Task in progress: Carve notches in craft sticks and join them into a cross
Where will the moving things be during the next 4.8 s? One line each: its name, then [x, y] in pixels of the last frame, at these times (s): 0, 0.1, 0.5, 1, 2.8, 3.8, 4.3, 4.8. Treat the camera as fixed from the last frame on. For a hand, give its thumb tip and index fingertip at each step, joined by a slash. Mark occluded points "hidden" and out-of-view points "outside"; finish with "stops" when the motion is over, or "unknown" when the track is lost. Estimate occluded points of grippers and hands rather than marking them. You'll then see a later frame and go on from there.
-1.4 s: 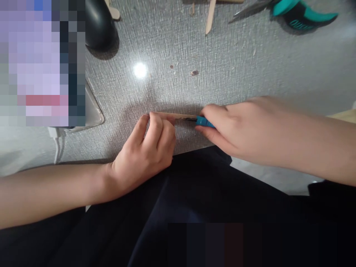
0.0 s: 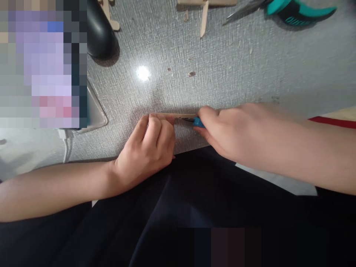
blue craft knife: [199, 122] [196, 122] [195, 122] hidden [193, 119] [195, 115] hidden hidden
left hand: [169, 139]/[170, 121] [170, 140]/[171, 121] [168, 140]/[170, 119] [166, 138]/[169, 123] [165, 138]/[170, 124] [166, 139]/[171, 123] [166, 141]/[174, 127] [170, 142]/[174, 130]
right hand: [204, 124]/[204, 127] [209, 124]/[199, 126] [222, 132]/[201, 127] unknown

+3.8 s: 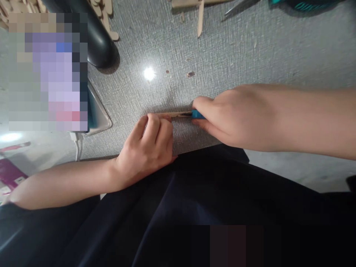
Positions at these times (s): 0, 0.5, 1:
left hand: [167, 139]/[172, 123] [167, 141]/[175, 128] [171, 142]/[175, 130]

